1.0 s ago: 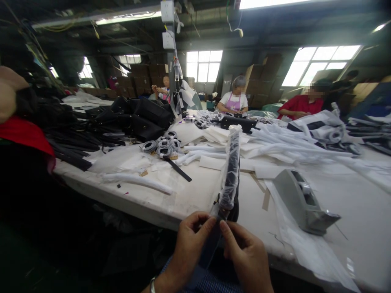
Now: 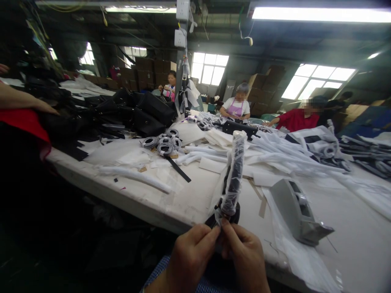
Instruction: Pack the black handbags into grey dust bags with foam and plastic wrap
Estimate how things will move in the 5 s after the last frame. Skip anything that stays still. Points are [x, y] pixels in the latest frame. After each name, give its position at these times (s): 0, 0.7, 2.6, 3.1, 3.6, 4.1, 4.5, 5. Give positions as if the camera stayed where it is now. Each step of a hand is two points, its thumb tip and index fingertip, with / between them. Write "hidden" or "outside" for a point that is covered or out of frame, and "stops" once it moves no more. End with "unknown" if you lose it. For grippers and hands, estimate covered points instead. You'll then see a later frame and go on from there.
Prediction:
clear plastic strap sleeve: [218, 228] [202, 255] [214, 233] [210, 235] [214, 237] [218, 242] [216, 240] [217, 238]
left hand: [214, 240]/[223, 230] [201, 235]/[206, 234] [221, 238]/[214, 243] [218, 241]/[214, 245] [217, 242]/[213, 245] [220, 246]/[215, 262] [220, 242]/[214, 253] [220, 241]/[220, 246]
right hand: [220, 219]/[221, 243] [219, 221]/[221, 246] [289, 245]/[286, 247] [214, 229]/[216, 245] [221, 242]/[218, 238] [212, 235]/[212, 232] [220, 243]/[213, 231] [210, 231]/[207, 223]

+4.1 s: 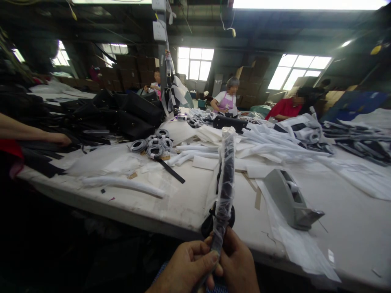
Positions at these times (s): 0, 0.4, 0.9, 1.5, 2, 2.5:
black handbag wrapped in foam: [223, 200] [221, 197] [222, 198] [220, 201] [220, 195] [219, 190]
left hand: [218, 250]/[215, 266] [218, 247]/[213, 256] [216, 246]/[218, 248] [191, 209]/[195, 204] unknown
right hand: [209, 238]/[209, 235] [217, 247]/[210, 234] [206, 236]/[203, 225] [236, 232]/[241, 210] unknown

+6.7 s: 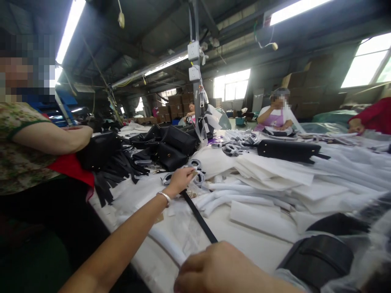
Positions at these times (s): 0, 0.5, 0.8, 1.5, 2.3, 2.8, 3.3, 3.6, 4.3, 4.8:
black handbag wrapped in foam: [324, 259] [324, 259] [324, 259] [324, 259] [324, 259] [324, 259] outside outside outside outside
paper hang tags on a string: [195, 173] [194, 160] [200, 191] [191, 190] [196, 200] [244, 208] outside hidden hidden outside
left hand: [198, 173]/[197, 170] [189, 156]/[190, 151] [195, 177]/[198, 168] [177, 169]/[178, 172] [209, 163]/[205, 166] [228, 174]/[229, 174] [355, 275]/[355, 277] outside outside [286, 276]/outside
right hand: [183, 283]/[179, 285] [200, 180]/[208, 163] [200, 181]/[198, 181] [206, 189]/[206, 186] [186, 214]/[192, 169] [240, 176]/[225, 178] unknown

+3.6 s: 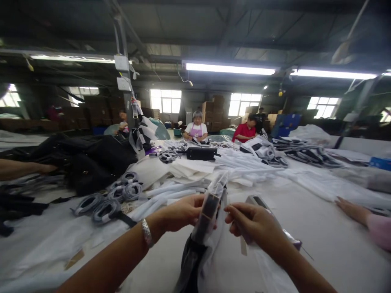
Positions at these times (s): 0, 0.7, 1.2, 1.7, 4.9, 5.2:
black handbag wrapped in foam: [200, 248] [199, 264] [195, 268] [195, 268] [207, 237] [204, 235]
paper hang tags on a string: [244, 230] [235, 252] [214, 248] [199, 238] [186, 269] [180, 259]
left hand: [218, 218]/[223, 206] [195, 221]/[197, 230] [186, 219]/[190, 224] [199, 226]/[205, 218] [195, 265]/[172, 232] [192, 253]/[181, 233]
right hand: [225, 207]/[225, 219] [228, 249]/[225, 238] [229, 264]/[221, 256] [211, 246]/[201, 235] [219, 181]/[217, 176] [226, 185]/[224, 182]

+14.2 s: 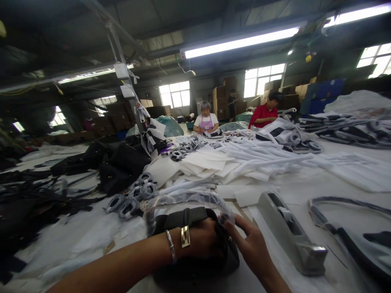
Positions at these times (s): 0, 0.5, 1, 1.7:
black handbag with gold clasp: [194, 244] [193, 242] [198, 259] [196, 255]
left hand: [223, 252]/[224, 248] [190, 292]/[195, 258] [185, 232]/[192, 232] [184, 278]/[197, 253]
right hand: [226, 223]/[222, 215] [228, 231]/[223, 213] [227, 221]/[229, 227] [224, 265]/[203, 241]

